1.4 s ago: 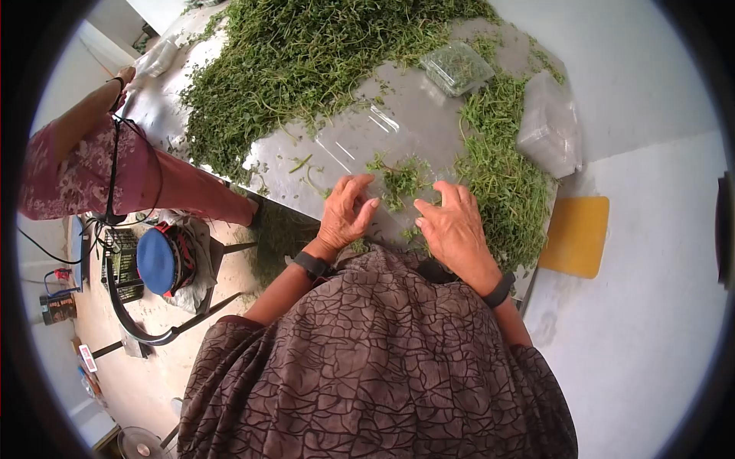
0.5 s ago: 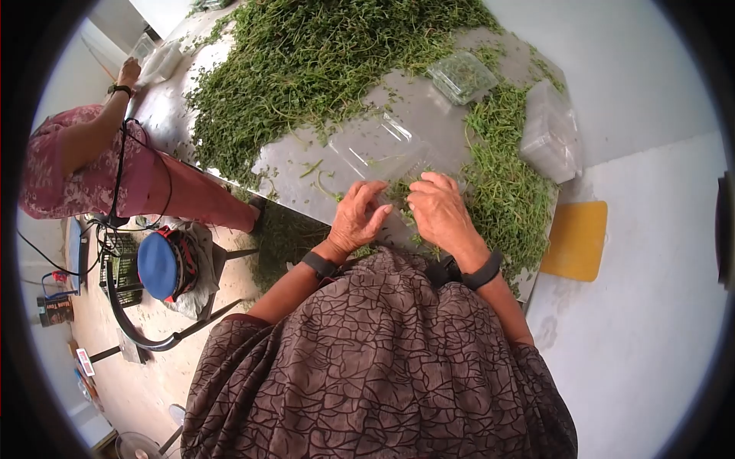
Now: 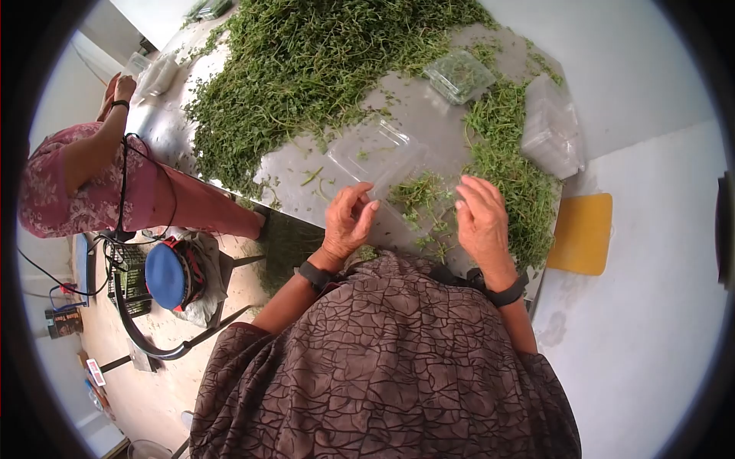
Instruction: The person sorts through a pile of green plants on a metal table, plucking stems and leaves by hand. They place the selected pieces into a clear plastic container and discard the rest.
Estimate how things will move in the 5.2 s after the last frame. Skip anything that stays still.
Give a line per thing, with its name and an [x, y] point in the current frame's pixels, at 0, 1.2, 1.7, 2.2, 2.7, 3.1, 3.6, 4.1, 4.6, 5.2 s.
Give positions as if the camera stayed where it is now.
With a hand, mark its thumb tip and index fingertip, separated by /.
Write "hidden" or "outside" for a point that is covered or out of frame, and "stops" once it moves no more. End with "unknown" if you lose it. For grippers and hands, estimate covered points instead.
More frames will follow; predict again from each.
open clear plastic clamshell container: [388, 172] [388, 172] [395, 171] [392, 157] stops
small bunch of green sprigs: hidden hidden hidden [462, 214] [462, 220] [477, 209] [461, 197] [464, 223] [489, 223] [466, 183]
left hand: [375, 203]/[370, 186] [354, 204]/[350, 195] [383, 228]/[402, 213] [398, 207]/[413, 193] [450, 232]/[466, 215] [493, 215]/[496, 205] [482, 203]/[476, 203] [459, 241]/[465, 229] [482, 230]/[492, 219] [484, 193]/[484, 185]
right hand: [463, 203]/[463, 187] [473, 235]/[473, 232] [493, 231]/[495, 224] [476, 239]/[476, 233] [490, 228]/[490, 224] [488, 225]/[489, 219] [534, 225]/[536, 217] [510, 241]/[515, 233] [524, 225]/[527, 222] [523, 220]/[525, 220]

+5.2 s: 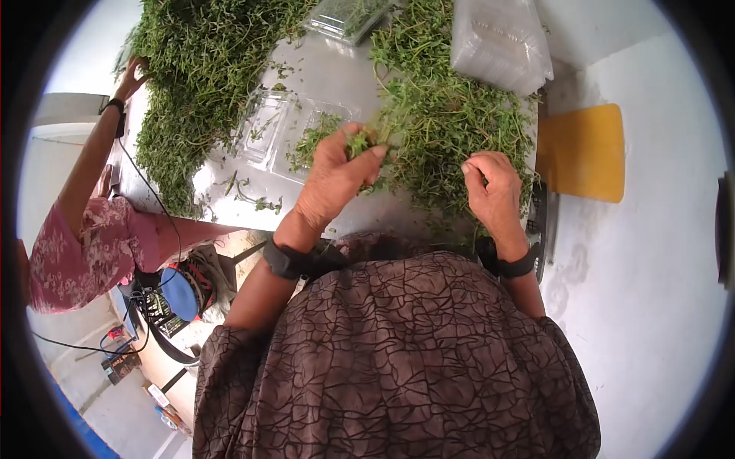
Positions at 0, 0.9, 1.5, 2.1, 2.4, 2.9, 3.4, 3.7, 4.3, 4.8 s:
small bunch of green sprigs: [361, 145] [281, 124] [266, 157] [309, 187] [286, 187] [260, 183] [314, 221] [290, 210] [267, 172] [286, 173]
left hand: [383, 153]/[384, 140] [303, 119]/[311, 116] [258, 142]/[276, 145] [311, 169]/[326, 179] [286, 171]/[301, 182] [251, 167]/[268, 179] [324, 213]/[337, 216] [282, 189]/[307, 199] [248, 162]/[276, 156] [267, 165]/[288, 156]
right hand: [469, 166]/[472, 166] [467, 162]/[470, 161] [477, 155]/[478, 148] [333, 177]/[325, 168] [333, 139]/[326, 134] [325, 136]/[321, 117] [320, 195]/[311, 187] [328, 174]/[321, 176] [302, 173]/[299, 151] [298, 189]/[292, 172]

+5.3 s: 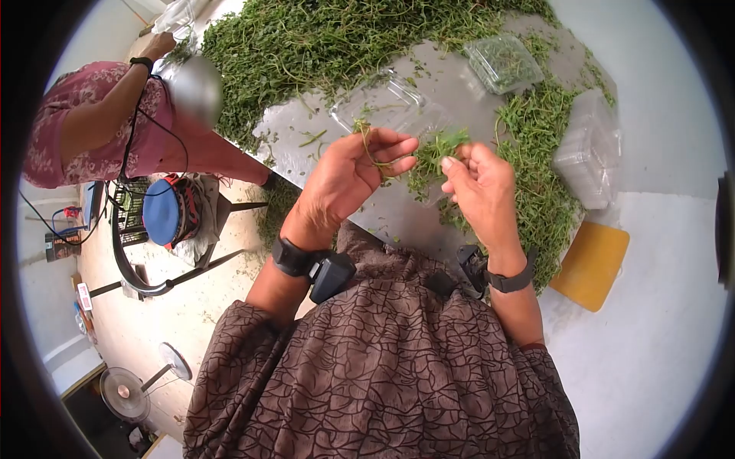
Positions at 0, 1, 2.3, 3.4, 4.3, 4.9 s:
left hand: [371, 129]/[395, 135] [404, 139]/[419, 130] [461, 213]/[466, 212] [492, 209]/[500, 208] [462, 176]/[485, 206] [464, 213]/[471, 220]
right hand: [446, 162]/[448, 159] [538, 207]/[532, 202] [517, 214]/[520, 222] [492, 229]/[491, 223] [536, 218]/[540, 232] [524, 214]/[523, 211]

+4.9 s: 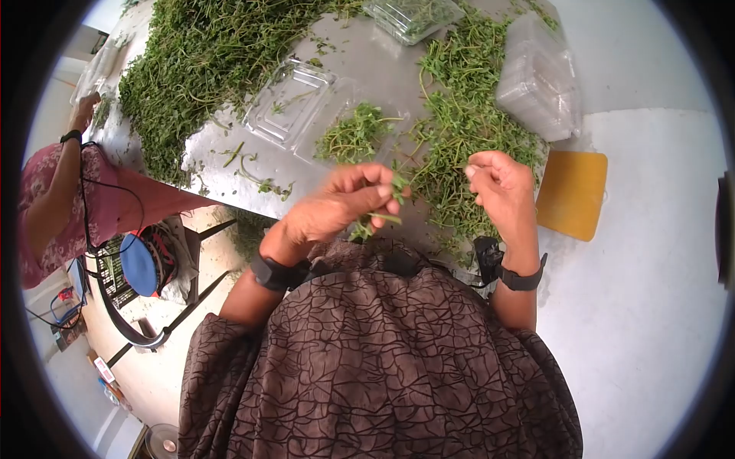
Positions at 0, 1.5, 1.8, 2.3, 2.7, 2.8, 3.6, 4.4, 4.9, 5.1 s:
small bunch of green sprigs: [386, 202] [416, 139] [399, 152] [326, 127] [326, 136] [328, 135] [450, 161] [339, 118] [414, 203] [416, 214]
left hand: [390, 189]/[403, 193] [418, 135]/[422, 144] [413, 148]/[412, 150] [325, 111]/[339, 113] [323, 120]/[336, 118] [324, 118]/[339, 118] [482, 163]/[474, 155] [349, 97]/[355, 104] [426, 173]/[433, 179] [428, 218]/[434, 219]
right hand: [469, 168]/[468, 164] [430, 151]/[425, 148] [412, 156]/[415, 159] [428, 158]/[428, 149] [417, 166]/[420, 169] [419, 161]/[422, 164] [467, 168]/[465, 164] [457, 203]/[458, 202] [468, 213]/[456, 206] [445, 218]/[435, 210]

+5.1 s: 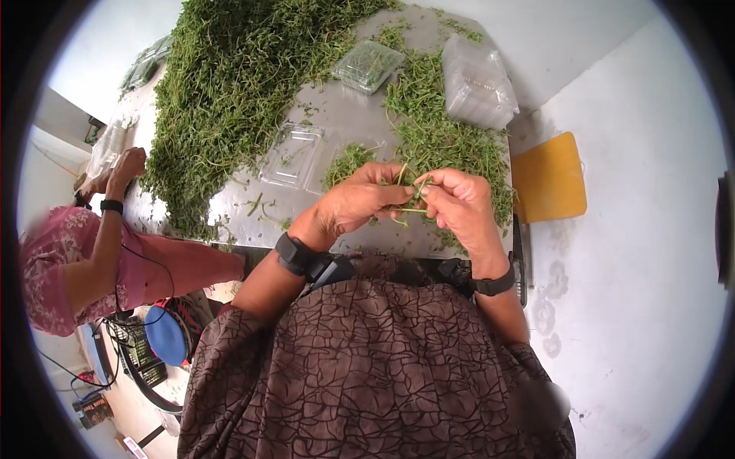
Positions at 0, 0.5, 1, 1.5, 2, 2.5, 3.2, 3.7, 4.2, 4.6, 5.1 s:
small bunch of green sprigs: [405, 193] [357, 176] [352, 174] [362, 178] [336, 187] [279, 184] [324, 168] [318, 173] [296, 127] [273, 104] [271, 105]
left hand: [414, 191]/[419, 194] [362, 173]/[367, 173] [353, 166]/[359, 167] [366, 167]/[369, 171] [347, 181]/[349, 186] [281, 174]/[286, 173] [325, 155]/[336, 155] [314, 154]/[327, 160] [290, 117]/[299, 119] [263, 92]/[270, 91] [265, 93]/[270, 96]
right hand: [426, 187]/[417, 187] [445, 201]/[444, 190] [446, 204]/[439, 197] [449, 190]/[448, 188] [433, 174]/[431, 179] [365, 151]/[360, 154] [342, 197]/[346, 193] [338, 184]/[340, 181] [320, 197]/[327, 202] [292, 225]/[301, 236] [296, 229]/[307, 243]

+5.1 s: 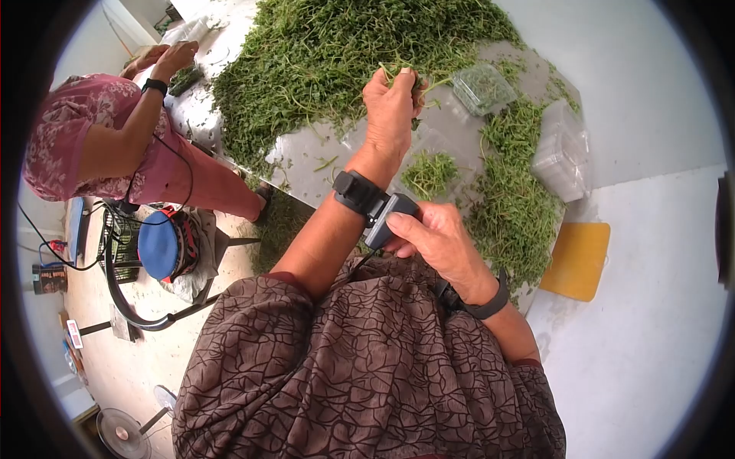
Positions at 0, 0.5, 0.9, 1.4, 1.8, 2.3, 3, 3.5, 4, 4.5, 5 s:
small bunch of green sprigs: [409, 83] [416, 86] [437, 99] [414, 98] [401, 104] [431, 172] [418, 179] [398, 179] [392, 168] [415, 172] [419, 175]
left hand: [409, 69]/[412, 74] [426, 85]/[417, 93] [442, 96]/[438, 94] [411, 79]/[416, 81] [404, 92]/[410, 97] [436, 163]/[449, 161] [429, 176]/[432, 183] [412, 172]/[415, 178] [400, 155]/[407, 162] [418, 150]/[425, 160] [432, 157]/[437, 168]
right hand: [392, 215]/[388, 230] [390, 216]/[391, 232] [390, 213]/[390, 228] [390, 225]/[388, 232] [415, 212]/[403, 218] [467, 188]/[456, 183] [475, 174]/[469, 177] [496, 165]/[490, 164] [470, 162]/[465, 164] [463, 178]/[461, 169] [431, 196]/[430, 186]

